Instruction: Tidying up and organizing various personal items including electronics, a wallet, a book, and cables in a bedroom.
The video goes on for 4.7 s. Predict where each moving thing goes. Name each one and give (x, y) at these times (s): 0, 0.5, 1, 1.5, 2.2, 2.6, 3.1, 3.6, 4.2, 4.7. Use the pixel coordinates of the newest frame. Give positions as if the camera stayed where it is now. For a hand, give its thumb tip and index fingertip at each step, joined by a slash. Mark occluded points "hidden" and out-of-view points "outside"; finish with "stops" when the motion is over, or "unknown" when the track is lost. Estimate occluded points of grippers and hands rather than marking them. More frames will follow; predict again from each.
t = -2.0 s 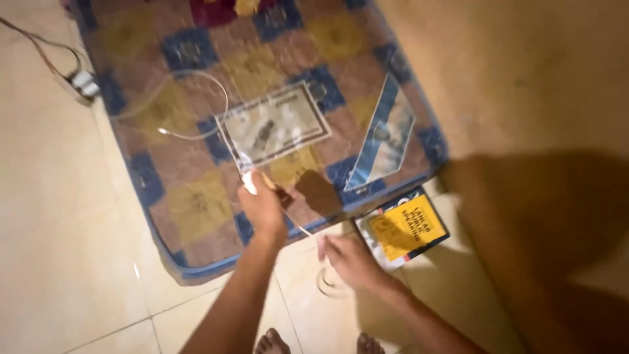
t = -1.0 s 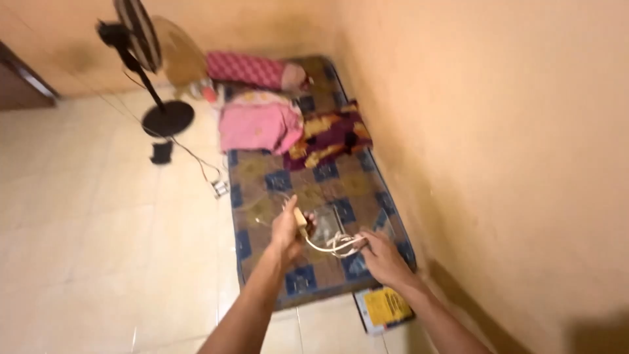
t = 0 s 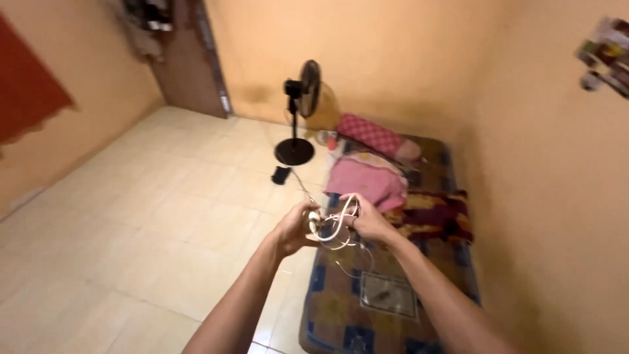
white charger with long cable: (328, 222) (174, 232) outside outside hidden hidden outside outside outside outside
left hand: (314, 203)/(323, 212) (145, 211)/(155, 220) outside unknown
right hand: (337, 219)/(339, 201) (188, 209)/(168, 197) outside unknown

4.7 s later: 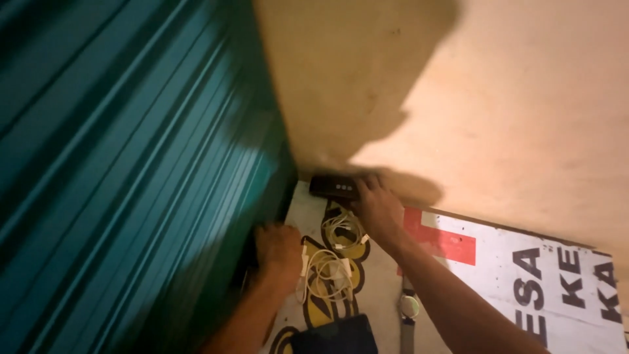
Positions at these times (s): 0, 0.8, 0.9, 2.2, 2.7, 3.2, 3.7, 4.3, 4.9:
white charger with long cable: (325, 274) (325, 274) (325, 274) (325, 274) (325, 274) (325, 274) (322, 270) (309, 263) (285, 235)
black portable speaker: (338, 187) (354, 182) (356, 189) (353, 193) stops
small dark box: (265, 232) (289, 166) (289, 167) (284, 173) (305, 159) (300, 156) (287, 163) stops
small dark box with white label: (249, 278) (249, 278) (249, 278) (244, 226) (281, 168) (279, 158) (275, 187) stops
coiled white cable bundle: (343, 230) (343, 230) (343, 230) (343, 230) (343, 230) (343, 230) (322, 239) (327, 242) (300, 203)
left hand: (287, 258)/(285, 243) (311, 184)/(308, 176) (298, 208)/(288, 176) (287, 234)/(278, 213) (299, 180)/(297, 166) (289, 192)/(289, 149) (330, 283)/(286, 244) (307, 264)/(283, 243) (327, 265)/(308, 232)
right hand: (351, 206)/(355, 178) (352, 203)/(355, 179) (338, 210)/(330, 195) (292, 176)/(302, 155) (313, 161)/(319, 147) (307, 170)/(310, 141) (337, 253)/(331, 224) (335, 246)/(338, 236) (305, 205)/(301, 196)

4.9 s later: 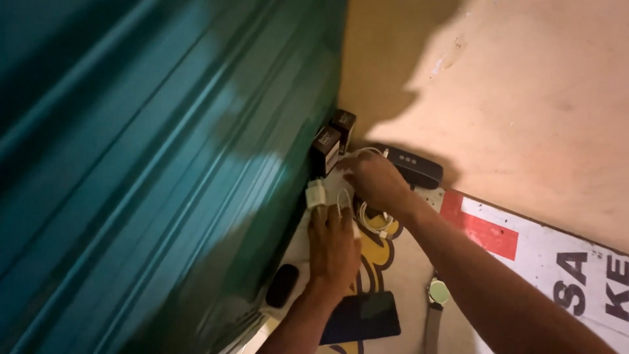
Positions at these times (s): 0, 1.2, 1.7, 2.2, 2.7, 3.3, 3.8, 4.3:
black oval case: (282, 285) (305, 236) (295, 229) (299, 243) stops
smartphone with white back: (362, 317) (362, 317) (360, 310) (441, 241) (471, 217) (459, 209) stops
wristwatch with dark strap: (438, 293) (438, 293) (438, 293) (438, 293) (431, 286) (370, 213) (361, 211) (377, 214)
left hand: (357, 239)/(342, 203) (312, 247)/(308, 233) (311, 233)/(304, 217) (393, 253)/(376, 231) (425, 305)/(416, 280) (363, 225)/(355, 200) (361, 220)/(355, 214) (376, 227)/(368, 225)
right hand: (344, 174)/(340, 165) (356, 211)/(358, 194) (389, 339)/(366, 281) (450, 281)/(451, 243) (503, 214)/(472, 217) (473, 215)/(473, 218) (457, 219)/(504, 208) (456, 235)/(494, 206)

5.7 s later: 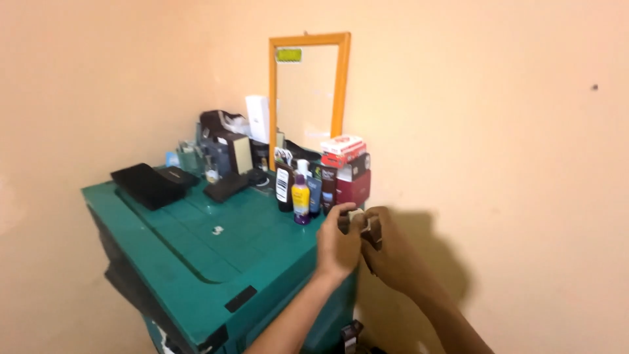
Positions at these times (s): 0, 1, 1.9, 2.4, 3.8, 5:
wristwatch with dark strap: (358, 220) (234, 198) (250, 184) (259, 193) (228, 194) hidden
left hand: (361, 215)/(353, 207) (254, 177)/(258, 197) (263, 210)/(267, 198) (264, 197)/(278, 187) outside unknown
right hand: (357, 238)/(363, 226) (239, 212)/(254, 213) (279, 189)/(285, 189) (282, 197)/(291, 193) outside unknown

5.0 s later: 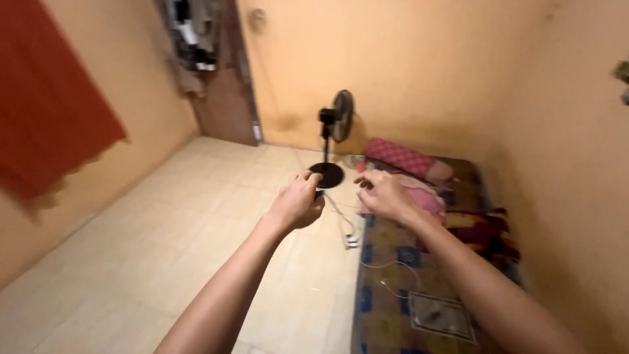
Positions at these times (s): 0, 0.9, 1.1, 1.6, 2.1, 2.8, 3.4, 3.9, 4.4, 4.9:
left hand: (318, 199)/(319, 176) (354, 135)/(361, 124) (358, 133)/(364, 121) (366, 106)/(370, 99) (365, 102)/(368, 96) (364, 113)/(368, 107) (361, 156)/(364, 150) (356, 191)/(359, 184) (353, 193)/(356, 185) (344, 196)/(344, 195)
right hand: (360, 191)/(359, 182) (399, 143)/(402, 139) (401, 137)/(404, 133) (406, 120)/(408, 116) (395, 101)/(395, 103) (384, 121)/(385, 120) (371, 161)/(372, 161) (363, 192)/(366, 188) (363, 195)/(366, 184) (360, 201)/(360, 197)

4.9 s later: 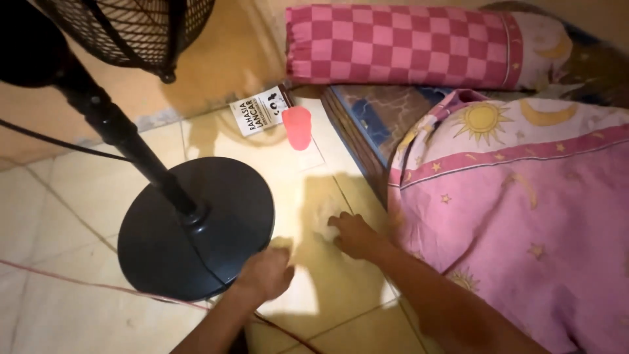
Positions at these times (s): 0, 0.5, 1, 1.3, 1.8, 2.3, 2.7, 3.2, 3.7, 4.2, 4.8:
crumpled white plastic bag: (325, 218) (319, 253) (329, 126) outside hidden hidden hidden hidden hidden hidden hidden
crumpled black plastic bag: (239, 342) outside (309, 166) outside hidden hidden hidden hidden hidden hidden hidden
left hand: (291, 269)/(284, 257) outside (314, 162)/(307, 133) outside/(311, 4) unknown
right hand: (338, 241)/(328, 224) (322, 258)/(311, 216) (306, 143)/(302, 119) outside unknown

